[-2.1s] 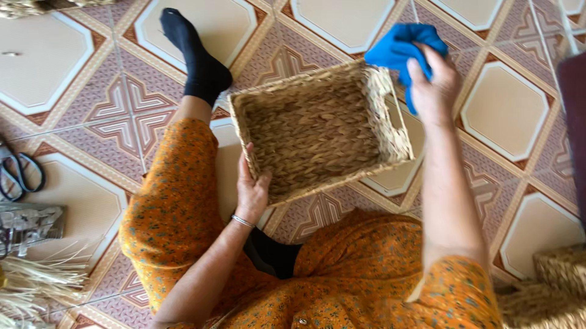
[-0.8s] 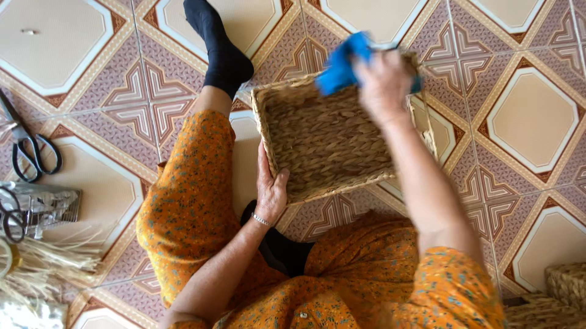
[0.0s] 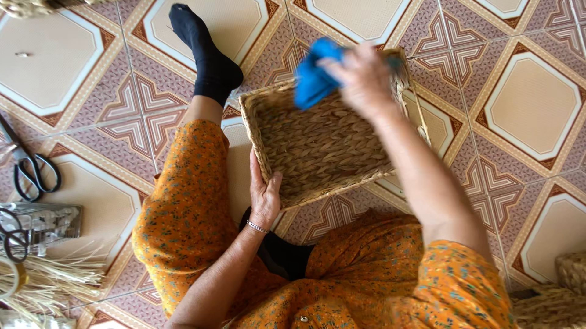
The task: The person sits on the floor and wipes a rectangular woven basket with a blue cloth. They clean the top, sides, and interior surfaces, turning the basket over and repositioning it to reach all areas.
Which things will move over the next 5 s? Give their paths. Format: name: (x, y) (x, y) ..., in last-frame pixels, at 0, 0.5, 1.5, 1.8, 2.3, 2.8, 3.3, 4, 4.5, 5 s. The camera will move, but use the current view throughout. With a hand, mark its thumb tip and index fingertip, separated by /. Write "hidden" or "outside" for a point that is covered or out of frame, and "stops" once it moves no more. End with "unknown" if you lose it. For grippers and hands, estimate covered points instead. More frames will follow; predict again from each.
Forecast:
rectangular woven basket: (331, 130) (349, 110) (351, 127) (354, 132) (352, 124) (360, 124) (350, 122) (380, 129) (376, 130) (371, 126)
blue cloth: (320, 73) (318, 162) (446, 176) (373, 183) (401, 180) (317, 181) (313, 185) (480, 165) (403, 194) (438, 187)
left hand: (278, 174)/(255, 146) (281, 144)/(266, 127) (292, 146)/(281, 125) (294, 147)/(284, 129) (285, 141)/(287, 129) (290, 140)/(293, 132) (271, 84)/(260, 65) (344, 211)/(340, 176) (347, 213)/(347, 190) (340, 213)/(351, 185)
right hand: (342, 69)/(327, 69) (336, 166)/(332, 152) (456, 179)/(466, 166) (372, 187)/(383, 176) (421, 188)/(419, 180) (318, 190)/(325, 179) (312, 195)/(320, 181) (491, 171)/(503, 162) (398, 197)/(411, 192) (434, 195)/(442, 186)

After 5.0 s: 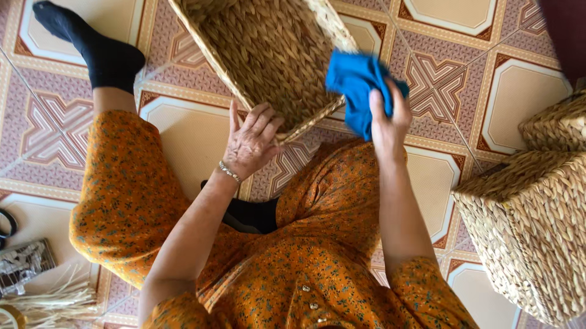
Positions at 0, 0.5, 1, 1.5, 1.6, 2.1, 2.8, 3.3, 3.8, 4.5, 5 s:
rectangular woven basket: (267, 48) (261, 44) (244, 52) (275, 54) (268, 58) (271, 57) (260, 57) (261, 67) (274, 56) (267, 63) (266, 65)
blue cloth: (362, 87) (290, 132) (334, 84) (377, 61) (394, 49) (253, 121) (363, 66) (353, 72) (255, 123) (297, 96) (334, 83)
left hand: (283, 153)/(281, 121) (278, 150)/(276, 128) (237, 121)/(217, 86) (286, 128)/(265, 125) (283, 139)/(269, 126) (254, 140)/(250, 134) (292, 116)/(298, 106) (297, 119)/(302, 110) (210, 128)/(180, 110) (200, 104)/(190, 94) (197, 104)/(191, 93)
right hand: (360, 97)/(367, 84) (289, 148)/(294, 135) (336, 92)/(346, 78) (385, 60)/(396, 48) (401, 56)/(412, 45) (260, 130)/(262, 121) (363, 72)/(372, 61) (349, 83)/(361, 57) (258, 137)/(257, 122) (299, 112)/(303, 103) (343, 89)/(347, 76)

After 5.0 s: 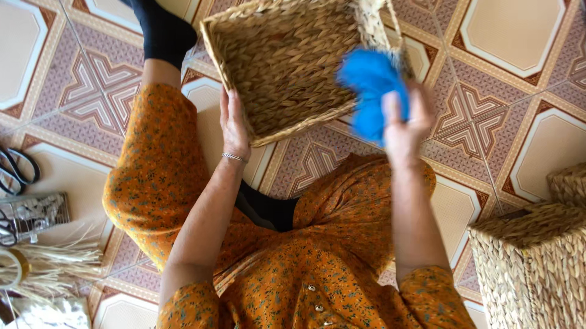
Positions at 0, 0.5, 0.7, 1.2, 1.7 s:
blue cloth: (374, 90) (264, 130) (291, 135) (296, 117) outside
left hand: (233, 94)/(225, 83) (235, 93)/(230, 81) (238, 96)/(229, 85) (225, 98)/(227, 84) (257, 122)/(229, 85)
right hand: (382, 96)/(388, 85) (271, 142)/(271, 129) (311, 134)/(308, 123) (300, 129)/(304, 121) outside

